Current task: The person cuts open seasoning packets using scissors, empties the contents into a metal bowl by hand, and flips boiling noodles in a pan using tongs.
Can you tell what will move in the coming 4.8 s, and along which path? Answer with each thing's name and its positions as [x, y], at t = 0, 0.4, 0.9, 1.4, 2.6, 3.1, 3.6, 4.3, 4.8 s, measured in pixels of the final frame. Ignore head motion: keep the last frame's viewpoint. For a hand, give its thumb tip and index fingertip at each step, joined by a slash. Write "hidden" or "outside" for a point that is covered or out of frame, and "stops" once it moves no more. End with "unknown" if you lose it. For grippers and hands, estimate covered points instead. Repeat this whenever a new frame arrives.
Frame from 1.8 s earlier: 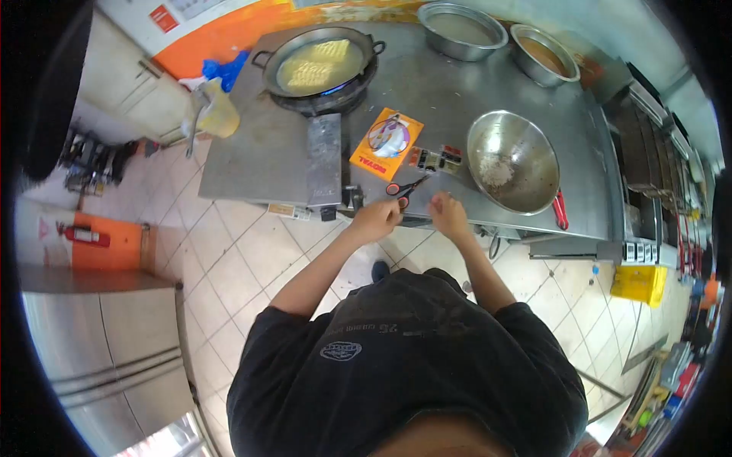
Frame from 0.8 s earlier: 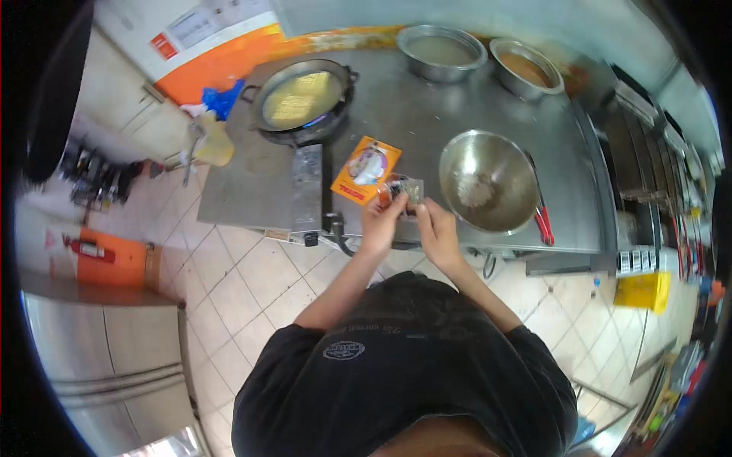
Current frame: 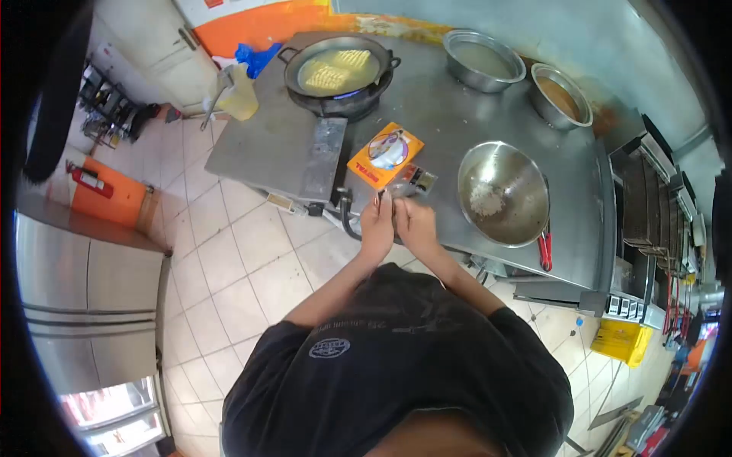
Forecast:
black and orange scissors: [400, 197] [400, 197] [400, 197] [400, 197] [400, 197] [400, 197] [383, 200] [433, 217] [434, 213]
clear seasoning packet: [384, 199] [399, 198] [391, 199] [389, 199] [393, 202] [386, 217] [346, 223] [366, 203] [396, 184]
left hand: [388, 193]/[398, 202] [393, 192]/[403, 203] [392, 197]/[399, 208] [361, 187]/[406, 218] [389, 201]/[398, 196] [382, 214]/[392, 209] [345, 223]/[352, 217] [361, 202]/[366, 198] [389, 183]/[394, 179]
right hand: [392, 206]/[393, 209] [400, 208]/[398, 211] [397, 208]/[398, 213] [407, 199]/[409, 197] [403, 220]/[408, 222] [393, 218]/[399, 223] [375, 211]/[377, 206] [429, 231]/[437, 222] [428, 226]/[434, 216]

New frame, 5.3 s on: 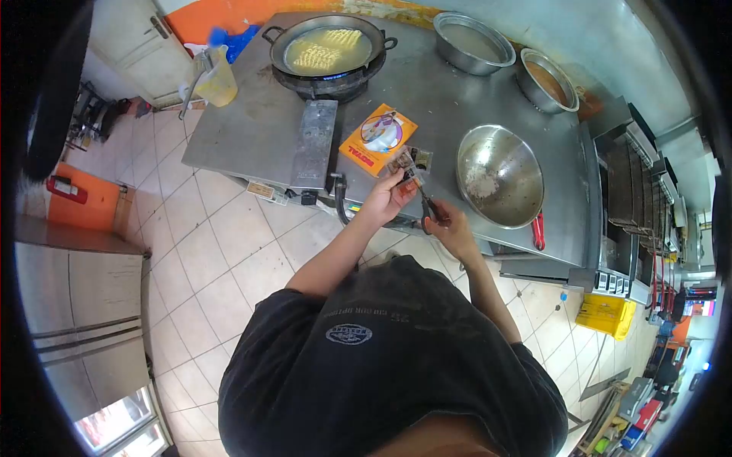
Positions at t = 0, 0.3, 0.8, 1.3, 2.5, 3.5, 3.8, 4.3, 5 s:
black and orange scissors: [427, 202] [424, 200] [427, 202] [428, 201] [425, 200] [422, 199] [420, 195] [418, 184] [421, 188]
clear seasoning packet: [404, 170] [401, 170] [402, 173] [405, 175] [408, 180] [409, 184] [407, 183] [406, 185] [392, 159]
left hand: [400, 170]/[404, 167] [399, 170]/[404, 167] [401, 173]/[408, 167] [404, 176]/[410, 167] [405, 183]/[415, 176] [405, 186]/[416, 181] [404, 186]/[415, 181] [404, 186]/[413, 183] [389, 154]/[395, 149]
right hand: [425, 222]/[429, 208] [425, 221]/[430, 209] [430, 224]/[434, 209] [428, 224]/[434, 207] [426, 217]/[445, 196] [425, 212]/[443, 194] [424, 208]/[444, 190] [420, 199]/[441, 183] [422, 202]/[431, 195]

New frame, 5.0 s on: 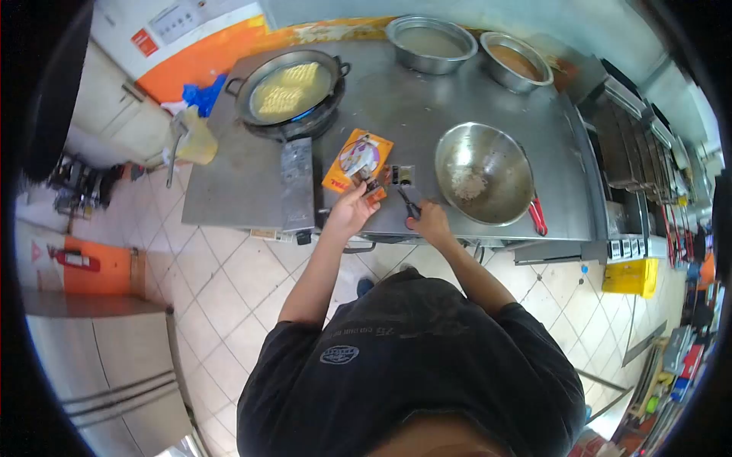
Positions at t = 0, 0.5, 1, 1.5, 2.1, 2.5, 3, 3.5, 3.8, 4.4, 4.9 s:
clear seasoning packet: [368, 186] [491, 173] [492, 169] [490, 168] [489, 168] [490, 164] [492, 160] [495, 159] [495, 165] [494, 163] [491, 176]
left hand: [364, 182]/[369, 176] [484, 163]/[485, 162] [489, 160]/[494, 158] [486, 163]/[487, 159] [485, 160]/[482, 157] [484, 159]/[482, 156] [489, 156]/[487, 151] [483, 158]/[483, 154] [488, 167]/[489, 160] [468, 147]/[465, 138] [399, 171]/[401, 164]
right hand: [411, 219]/[419, 209] [506, 190]/[506, 181] [505, 166]/[500, 165] [497, 167]/[497, 165] [493, 159]/[492, 158] [491, 165]/[496, 162] [496, 169]/[501, 161] [498, 165]/[503, 160] [496, 168]/[501, 162] [500, 161]/[499, 158] [496, 171]/[500, 169]

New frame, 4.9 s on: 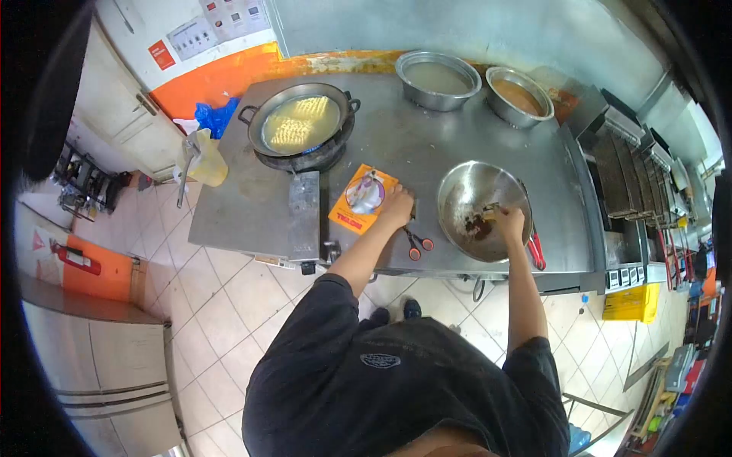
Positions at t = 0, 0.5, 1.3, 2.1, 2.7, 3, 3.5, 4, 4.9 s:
clear seasoning packet: [491, 214] [503, 217] outside hidden hidden hidden hidden hidden hidden
clear seasoning packet: [409, 207] [414, 180] [589, 326] [612, 363] [489, 334] [429, 335] [411, 309] [413, 283] [386, 271]
red-handled metal tongs: [534, 236] [534, 236] [534, 236] [534, 236] [534, 236] [534, 236] [534, 236] [534, 236] [551, 185]
left hand: [403, 208]/[404, 200] [404, 175]/[405, 172] [585, 317]/[585, 313] [608, 356]/[610, 350] [477, 329]/[476, 326] [418, 316]/[421, 321] [402, 291]/[404, 300] [403, 262]/[405, 278] [373, 255]/[372, 266]
right hand: [496, 209]/[500, 206] [509, 222]/[504, 219] outside [622, 443]/[621, 442] [564, 330]/[536, 329] [444, 328]/[443, 330] [411, 297]/[417, 297] [416, 274]/[417, 275] [549, 207]/[554, 204]

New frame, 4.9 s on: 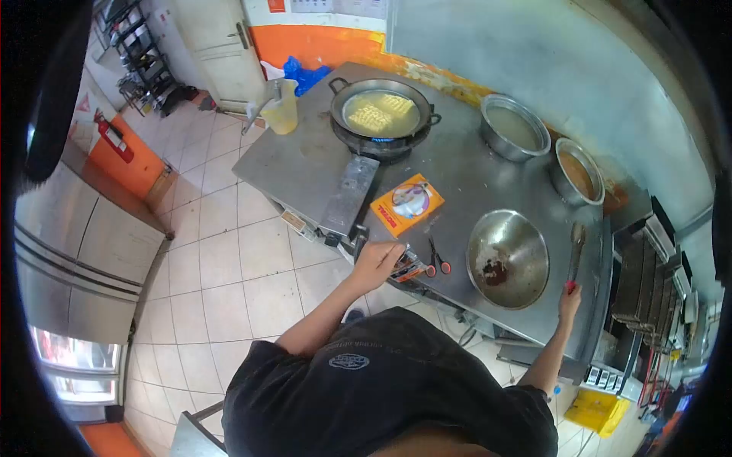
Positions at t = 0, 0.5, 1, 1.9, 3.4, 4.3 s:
clear seasoning packet: [407, 266] [344, 265] [322, 255] [327, 253] [329, 260] [326, 265]
red-handled metal tongs: [574, 263] [392, 124] [376, 116] [424, 107] [410, 107] [390, 109]
left hand: [403, 247]/[396, 258] [332, 249]/[333, 265] [307, 242]/[310, 260] [311, 239]/[315, 258] [317, 244]/[322, 259] [314, 249]/[319, 267]
right hand: [564, 282]/[570, 282] [415, 140]/[424, 132] [392, 132]/[394, 130] [435, 108]/[455, 110] [434, 103]/[435, 103] [406, 111]/[411, 110]

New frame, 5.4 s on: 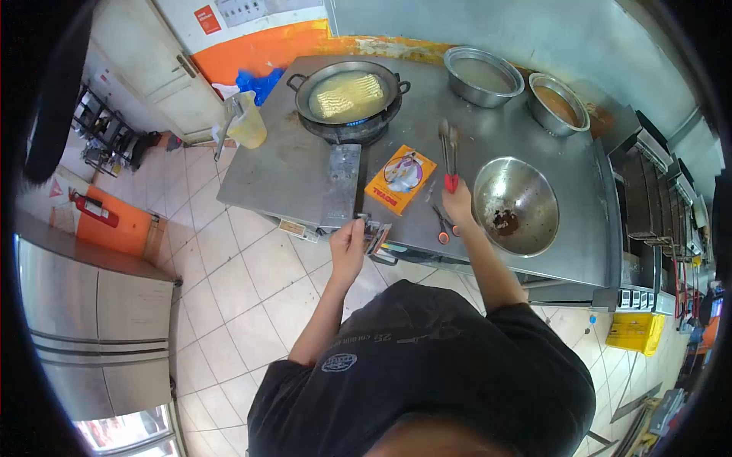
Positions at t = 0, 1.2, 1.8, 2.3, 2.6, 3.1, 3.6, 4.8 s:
black and orange scissors: [444, 225] [444, 225] [444, 225] [444, 225] [444, 225] [442, 224] [449, 233] [430, 238]
clear seasoning packet: [375, 236] [417, 233] [421, 229] [417, 231] [408, 239] [389, 234] [395, 224] [402, 213]
red-handled metal tongs: [450, 158] [453, 190] stops
left hand: [361, 222]/[365, 237] [405, 211]/[409, 218] [415, 228]/[421, 225] [411, 230]/[418, 224] [407, 242]/[413, 236] [384, 235]/[388, 230] [389, 221]/[395, 219] [398, 212]/[406, 207]
right hand: [445, 188]/[451, 180] [424, 219]/[421, 223] [430, 233]/[438, 235] [429, 242]/[436, 246] [420, 255]/[426, 257] [449, 235]/[453, 231] [449, 241]/[450, 232] [436, 256]/[438, 241]

